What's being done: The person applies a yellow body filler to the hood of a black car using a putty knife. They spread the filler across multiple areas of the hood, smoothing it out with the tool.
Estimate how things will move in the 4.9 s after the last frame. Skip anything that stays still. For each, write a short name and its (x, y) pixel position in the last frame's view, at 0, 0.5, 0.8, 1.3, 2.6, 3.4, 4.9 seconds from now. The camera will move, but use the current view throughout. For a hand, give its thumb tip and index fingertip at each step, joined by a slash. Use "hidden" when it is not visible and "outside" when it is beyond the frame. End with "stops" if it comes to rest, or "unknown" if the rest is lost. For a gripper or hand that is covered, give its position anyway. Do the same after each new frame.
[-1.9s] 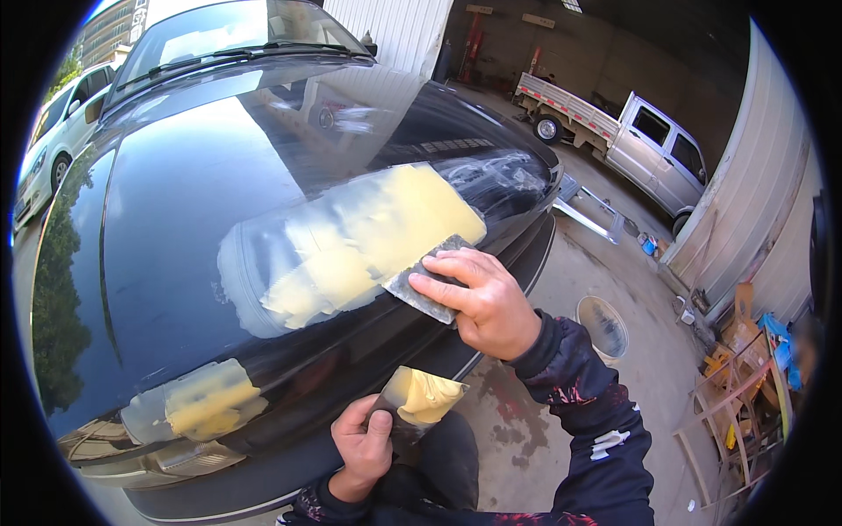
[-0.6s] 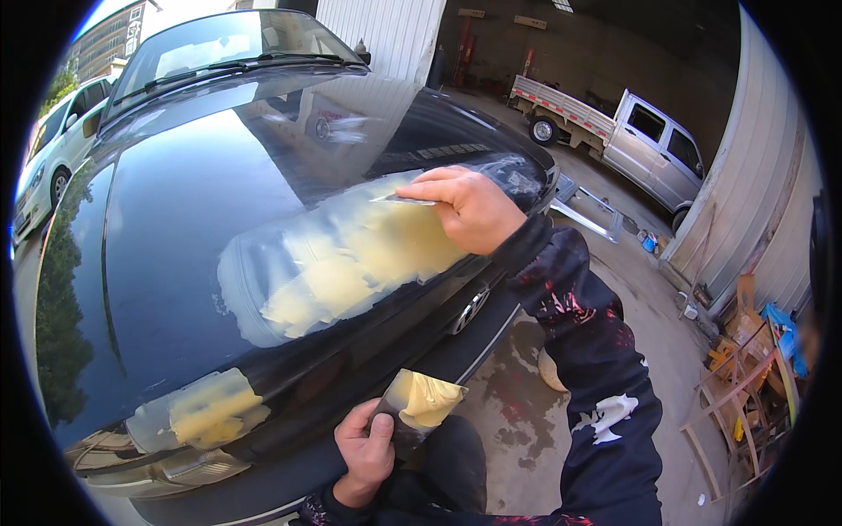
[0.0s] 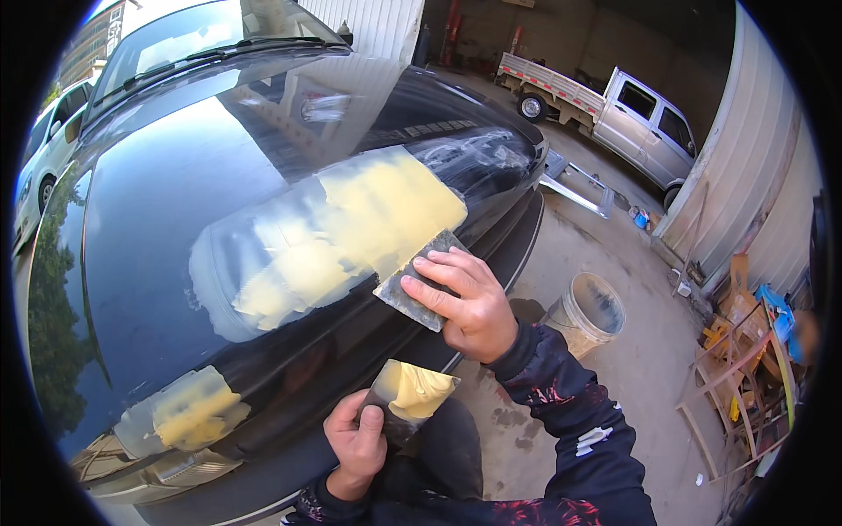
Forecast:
gray metal putty spreader: (422, 280) (399, 151) (426, 200) (501, 306) (482, 181) (481, 218) (485, 184)
metal scraper loaded with yellow filler: (409, 396) (401, 393) (403, 398) (413, 382) (438, 336) (454, 336) (454, 340)
left hand: (373, 408)/(377, 390) (367, 404)/(371, 385) (366, 408)/(373, 390) (389, 391)/(389, 372) (415, 366)/(408, 346) (424, 348)/(425, 339) (425, 348)/(424, 342)
right hand: (447, 298)/(408, 280) (426, 158)/(403, 147) (459, 201)/(420, 193) (502, 320)/(486, 293) (502, 187)/(483, 175) (495, 231)/(471, 224) (502, 184)/(480, 180)

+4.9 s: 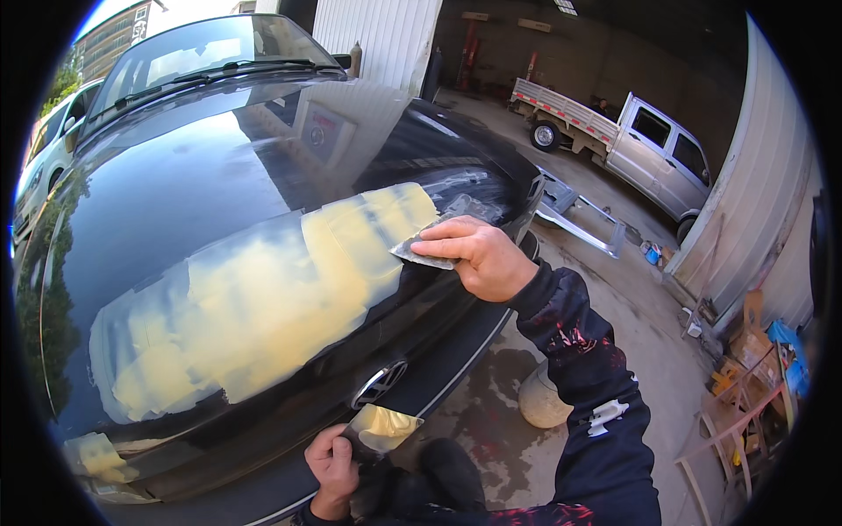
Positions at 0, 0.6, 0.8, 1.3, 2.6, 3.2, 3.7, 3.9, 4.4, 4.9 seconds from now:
gray metal putty spreader: (428, 250) (434, 204) (456, 238) (486, 385) (505, 416) (528, 398) (519, 298) (479, 191) (462, 204) (459, 186)
metal scraper loaded with yellow filler: (380, 430) (378, 431) (384, 428) (429, 410) (491, 430) (463, 402) (413, 392) (425, 403) (434, 419) (440, 416)
left hand: (341, 438)/(348, 426) (340, 436)/(347, 425) (346, 434)/(354, 424) (404, 415)/(404, 401) (468, 424)/(481, 411) (429, 409)/(441, 394) (385, 412)/(384, 394) (398, 416)/(396, 401) (401, 431)/(405, 419) (406, 422)/(409, 410)
right hand: (454, 249)/(419, 245) (456, 210)/(428, 203) (482, 248)/(450, 236) (487, 400)/(475, 375) (513, 415)/(493, 390) (523, 419)/(511, 408) (529, 313)/(518, 296) (486, 198)/(473, 186) (481, 210)/(453, 202) (475, 192)/(447, 185)

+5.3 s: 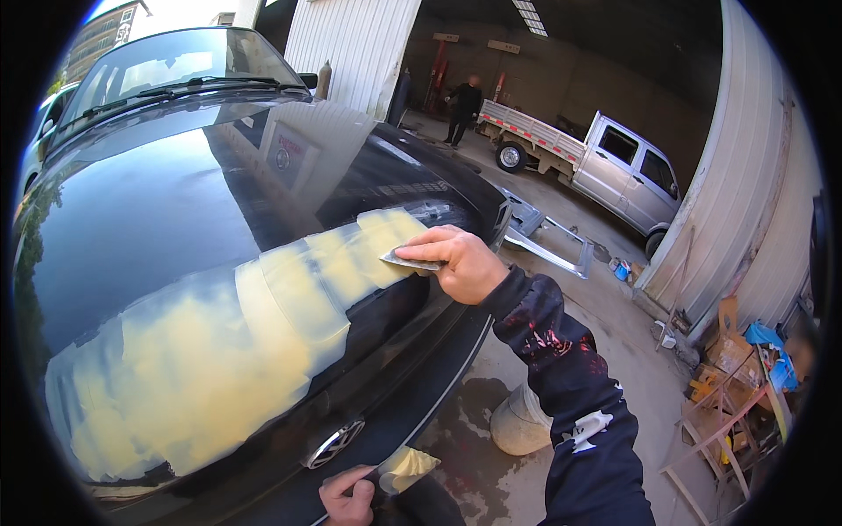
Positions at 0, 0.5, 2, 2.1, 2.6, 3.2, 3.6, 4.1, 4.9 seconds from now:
gray metal putty spreader: (412, 258) (420, 205) (490, 280) (497, 283) (557, 360) (526, 335) (469, 248) (436, 253) (240, 357)
metal scraper loaded with yellow filler: (403, 471) (392, 465) (391, 459) (390, 459) (464, 425) (220, 460) (137, 345) (131, 322) hidden
left hand: (366, 478)/(371, 465) (357, 470)/(359, 458) (355, 464)/(358, 455) (355, 463)/(359, 453) (416, 428)/(431, 425) (115, 368)/(196, 392) (81, 285)/(126, 323) (75, 262)/(116, 307) unknown
right hand: (442, 261)/(400, 253) (438, 210)/(412, 202) (502, 286)/(488, 272) (505, 295)/(493, 279) (573, 367)/(535, 346) (532, 316)/(521, 308) (476, 261)/(469, 241) (438, 266)/(434, 245) (236, 396)/(237, 336)

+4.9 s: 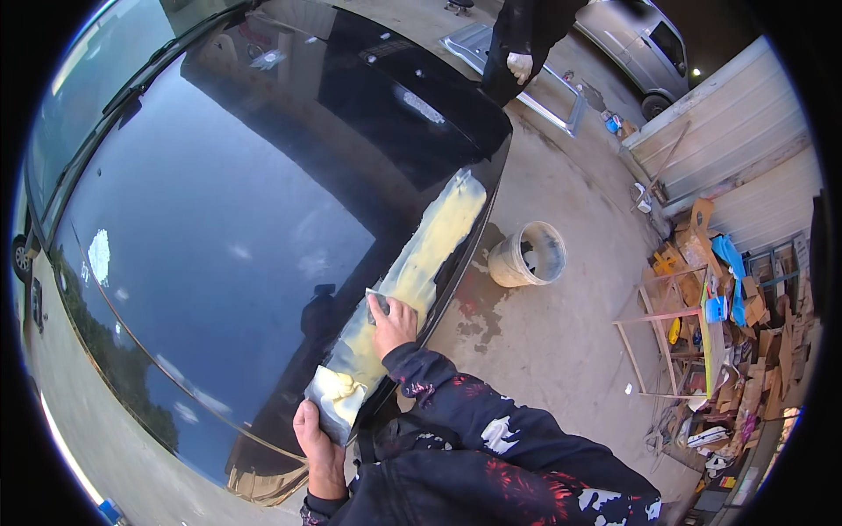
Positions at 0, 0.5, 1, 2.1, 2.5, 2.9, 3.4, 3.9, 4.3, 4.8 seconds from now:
gray metal putty spreader: (376, 305) (478, 238) (466, 185) (409, 356) (479, 240) (470, 191) (422, 308) (498, 323) (515, 300) (533, 251)
metal scraper loaded with yellow filler: (335, 401) (352, 392) (378, 383) (376, 393) (359, 376) (397, 376) (405, 374) (414, 375) (431, 356) (499, 288)
left hand: (303, 399)/(320, 389) (321, 388)/(339, 380) (347, 384)/(358, 373) (351, 399)/(354, 383) (342, 383)/(345, 367) (384, 383)/(382, 370) (394, 384)/(391, 369) (397, 386)/(398, 369) (404, 371)/(412, 356) (480, 302)/(478, 291)
right hand: (381, 324)/(371, 296) (478, 248)/(475, 227) (472, 200)/(466, 181) (412, 364)/(393, 342) (480, 252)/(474, 233) (475, 206)/(471, 187) (431, 317)/(417, 300) (501, 323)/(486, 315) (524, 299)/(510, 284) (541, 255)/(517, 242)

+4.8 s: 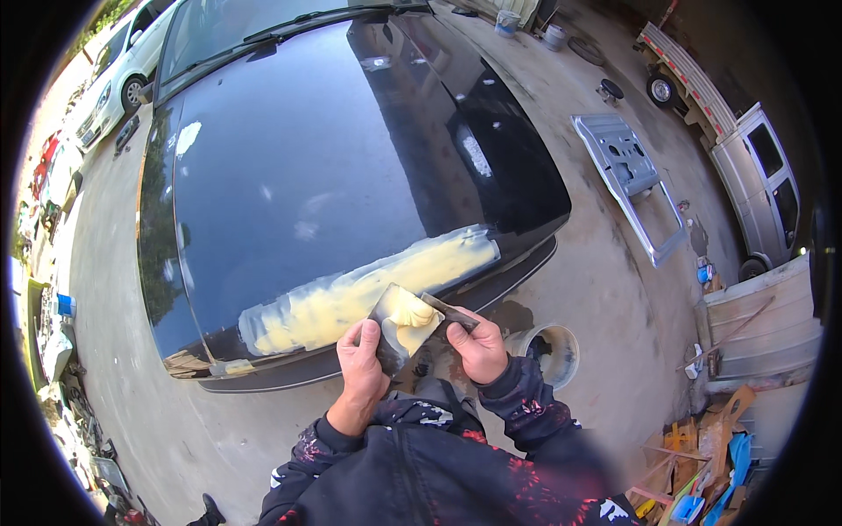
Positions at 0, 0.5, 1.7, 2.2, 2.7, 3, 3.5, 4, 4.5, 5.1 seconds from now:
gray metal putty spreader: (447, 312) (435, 298) (402, 322) (348, 364) (324, 390) (343, 339) (414, 337) (495, 265) (492, 239) (480, 235)
metal scraper loaded with yellow filler: (401, 326) (427, 340) (321, 329) (308, 440) (294, 446) (286, 392) (369, 331) (356, 336) (384, 350) (403, 341)
left hand: (370, 321)/(383, 316) (397, 320)/(414, 324) (291, 333)/(308, 320) (297, 462)/(300, 444) (283, 470)/(286, 457) (261, 410)/(268, 398) (341, 338)/(348, 333) (330, 339)/(341, 333) (362, 350)/(369, 348) (379, 342)/(387, 340)
right hand: (451, 319)/(439, 294) (435, 292)/(410, 280) (379, 293)/(376, 313) (315, 369)/(328, 373) (308, 378)/(303, 386) (345, 340)/(329, 332) (416, 362)/(386, 351) (490, 277)/(475, 262) (489, 251)/(476, 239) (477, 250)/(463, 237)

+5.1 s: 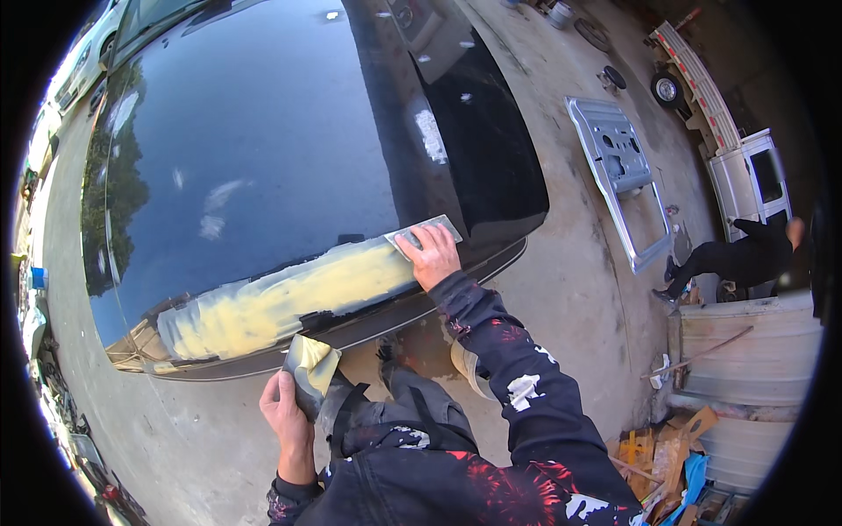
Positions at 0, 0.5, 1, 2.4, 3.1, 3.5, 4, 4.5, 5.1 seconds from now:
gray metal putty spreader: (424, 238) (436, 285) (447, 279) (424, 267) (420, 299) (440, 250) (425, 295) (447, 305) (477, 288)
metal scraper loaded with yellow filler: (311, 371) (319, 367) (319, 371) (319, 337) (317, 356) (321, 360) (332, 343) (363, 311) (425, 393)
left hand: (281, 372)/(294, 367) (289, 368)/(301, 364) (289, 373)/(302, 369) (302, 343)/(306, 328) (300, 362)/(304, 348) (306, 365)/(309, 353) (320, 348)/(324, 332) (348, 317)/(356, 299) (390, 377)/(416, 360)
right hand: (418, 255)/(401, 239) (431, 296)/(412, 280) (441, 292)/(425, 274) (417, 279)/(398, 261) (418, 309)/(399, 291) (437, 263)/(419, 245) (427, 303)/(415, 282) (450, 308)/(431, 282) (491, 255)/(457, 257)

